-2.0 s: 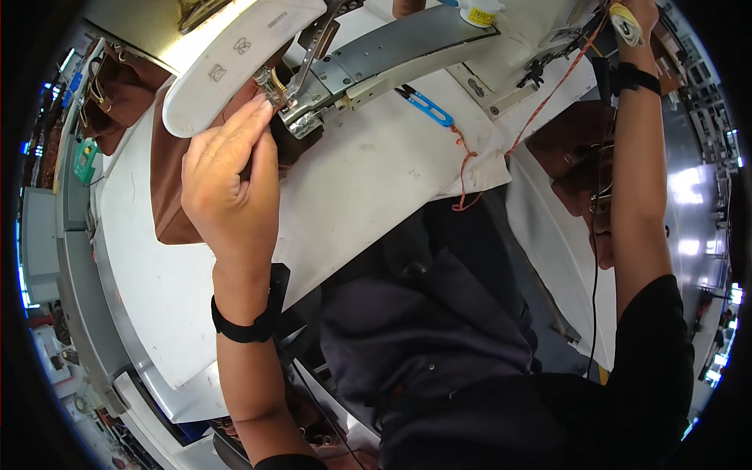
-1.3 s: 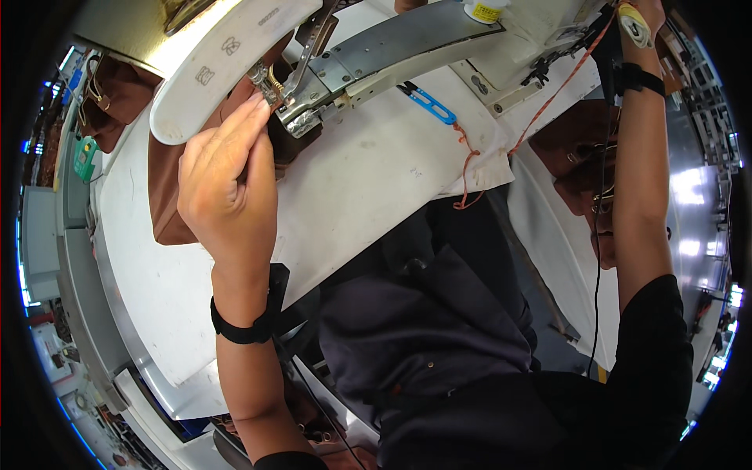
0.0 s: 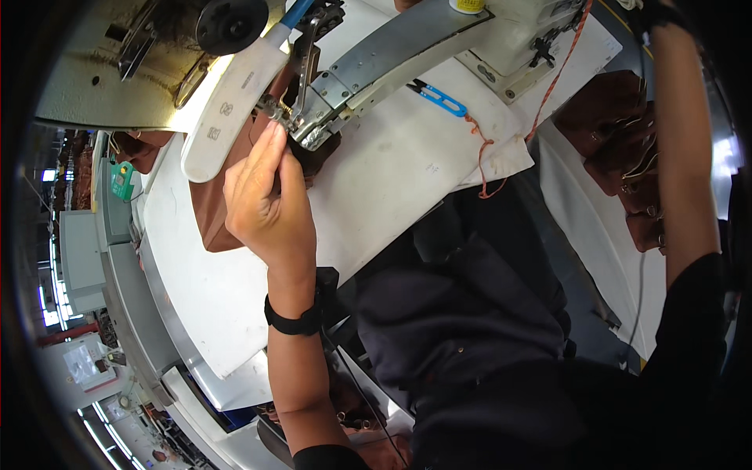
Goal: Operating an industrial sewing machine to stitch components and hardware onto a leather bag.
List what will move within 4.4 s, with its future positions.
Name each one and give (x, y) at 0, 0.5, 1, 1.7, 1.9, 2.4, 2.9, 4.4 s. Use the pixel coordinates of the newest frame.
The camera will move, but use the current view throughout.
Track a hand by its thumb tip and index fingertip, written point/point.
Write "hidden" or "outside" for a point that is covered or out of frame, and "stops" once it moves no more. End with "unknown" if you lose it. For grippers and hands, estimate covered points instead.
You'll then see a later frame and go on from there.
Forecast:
brown leather bag with gold D-rings: (217, 188) (264, 183) (262, 193) (318, 255) (320, 255) (359, 260) (367, 254) (363, 241)
left hand: (285, 152)/(281, 127) (244, 117)/(253, 99) (269, 99)/(287, 89) (275, 145)/(269, 153) (265, 138)/(275, 141) (273, 153)/(293, 155) (284, 140)/(304, 147) (307, 156)/(286, 167)

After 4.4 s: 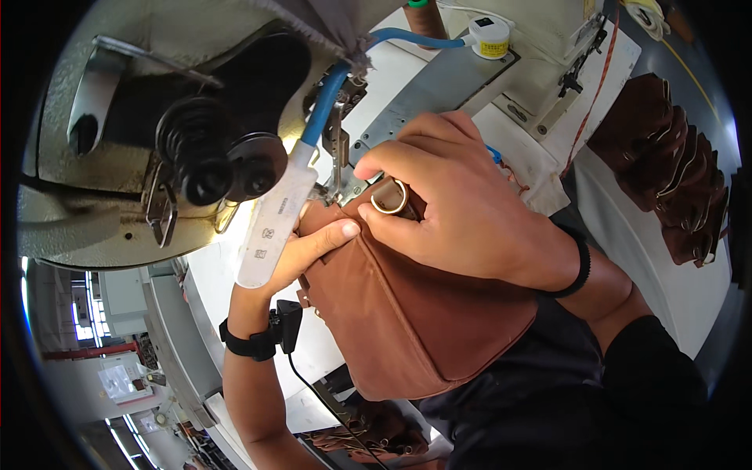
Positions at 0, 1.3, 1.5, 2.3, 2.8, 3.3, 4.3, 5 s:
brown leather bag with gold D-rings: (405, 305) (390, 297) (394, 298) (397, 294) (398, 297) (403, 291) (396, 285) (284, 252)
left hand: (346, 222)/(327, 232) (362, 203)/(325, 229) (362, 207)/(328, 231) (349, 198)/(334, 210) (356, 202)/(346, 207) (355, 201)/(335, 212) (324, 214)/(325, 192) (378, 298)/(347, 235)
right hand: (375, 206)/(372, 173) (360, 178)/(370, 156) (361, 194)/(390, 164) (356, 198)/(385, 187) (360, 190)/(409, 180) (365, 187)/(405, 174) (370, 190)/(432, 192) (367, 241)/(369, 212)

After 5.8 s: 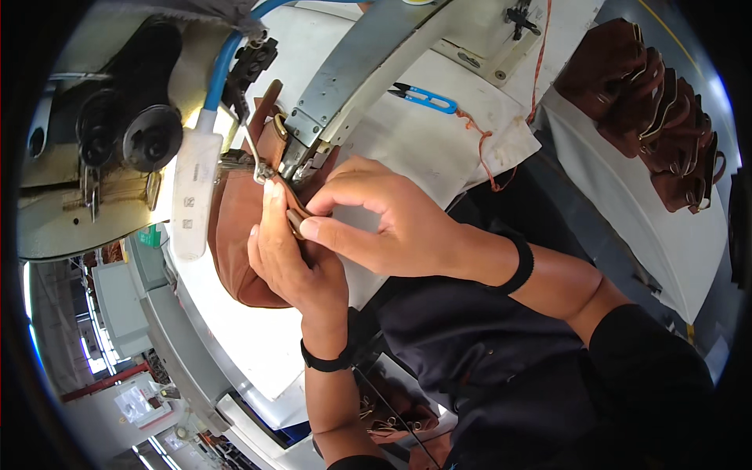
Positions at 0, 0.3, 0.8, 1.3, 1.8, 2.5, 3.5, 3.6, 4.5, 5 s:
brown leather bag with gold D-rings: (244, 223) (238, 230) (242, 228) (242, 227) (245, 237) (243, 245) (256, 220) (266, 222) (271, 224) (279, 224)
left hand: (303, 219)/(275, 188) (301, 220)/(278, 184) (305, 223)/(279, 182) (320, 230)/(280, 188) (330, 240)/(282, 194) (320, 227)/(275, 190) (309, 221)/(268, 204) (293, 238)/(256, 225) (213, 251)/(225, 239) (255, 239)/(235, 228)
right hand: (314, 238)/(315, 220) (307, 183)/(331, 199) (305, 172)/(336, 184) (325, 208)/(305, 213) (326, 203)/(295, 204) (324, 186)/(301, 188) (328, 194)/(305, 190) (337, 199)/(310, 189) (338, 211)/(331, 194) (328, 206)/(315, 188)

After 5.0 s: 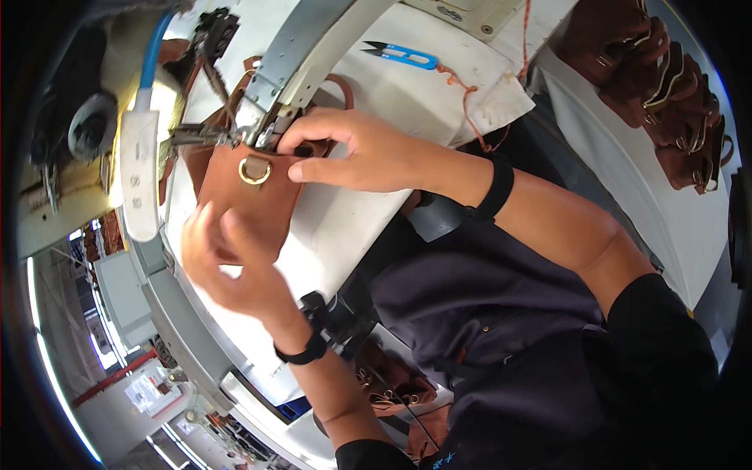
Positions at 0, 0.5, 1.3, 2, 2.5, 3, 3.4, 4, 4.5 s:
brown leather bag with gold D-rings: (249, 197) (225, 197) (223, 194) (223, 187) (219, 180) (214, 176) (212, 170) (211, 172) (214, 187)
left hand: (228, 215)/(207, 206) (269, 175)/(235, 167) (246, 178)/(258, 185) (242, 188)/(250, 193) (236, 175)/(243, 179) (240, 169)/(242, 172) (233, 169)/(243, 170) (230, 167)/(239, 168) (245, 192)/(235, 178)
right hand: (297, 175)/(285, 158) (293, 173)/(277, 162) (287, 175)/(280, 164) (294, 184)/(287, 175) (283, 168)/(277, 166) (278, 162)/(269, 166) (270, 159)/(267, 169) (286, 172)/(285, 160) (293, 171)/(282, 155)

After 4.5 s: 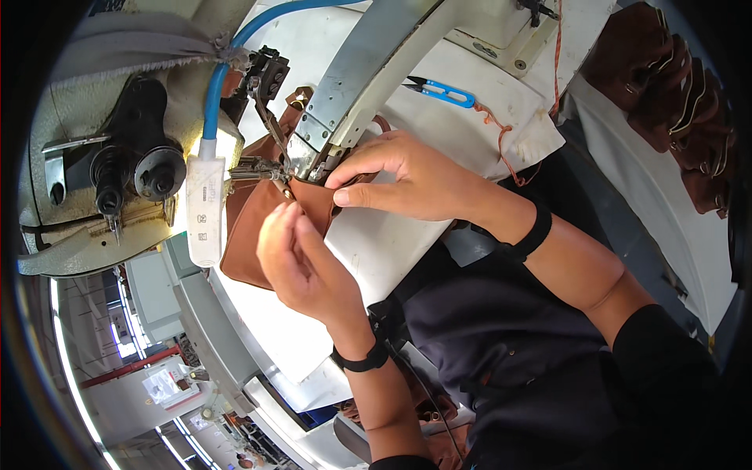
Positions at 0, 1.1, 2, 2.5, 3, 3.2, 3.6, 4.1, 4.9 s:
brown leather bag with gold D-rings: (264, 211) (266, 228) (263, 209) (264, 208) (259, 212) (261, 215) (266, 216) (270, 214) (264, 217)
left hand: (294, 218)/(284, 203) (346, 203)/(311, 182) (307, 215)/(300, 202) (304, 217)/(303, 202) (309, 220)/(301, 207) (314, 229)/(304, 209) (355, 220)/(313, 197) (340, 215)/(312, 193) (316, 216)/(299, 187)
right hand: (341, 202)/(330, 185) (333, 200)/(326, 196) (352, 192)/(336, 166) (333, 201)/(319, 191) (323, 202)/(318, 204) (327, 204)/(321, 198) (326, 190)/(322, 186) (317, 178)/(333, 200) (310, 172)/(319, 194)

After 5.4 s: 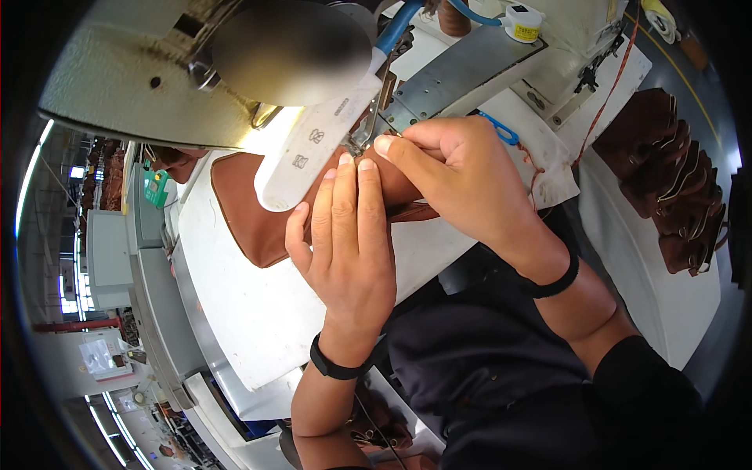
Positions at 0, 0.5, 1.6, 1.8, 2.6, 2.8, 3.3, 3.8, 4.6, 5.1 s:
brown leather bag with gold D-rings: (288, 206) (289, 201) (290, 198) (290, 199) (281, 203) (280, 206) (285, 199) (271, 205) (273, 210) (328, 149)
left hand: (366, 202)/(362, 164) (365, 204)/(361, 165) (365, 199)/(360, 163) (364, 200)/(357, 163) (360, 199)/(357, 163) (361, 204)/(358, 162) (354, 197)/(355, 162) (360, 197)/(364, 165) (357, 198)/(355, 162) (382, 199)/(305, 150)
right hand: (383, 142)/(406, 171) (409, 122)/(400, 125) (382, 133)/(394, 121) (382, 134)/(391, 121) (373, 137)/(388, 120) (378, 134)/(391, 123) (371, 133)/(389, 126) (378, 133)/(393, 122) (373, 130)/(389, 128) (375, 164)/(387, 163)

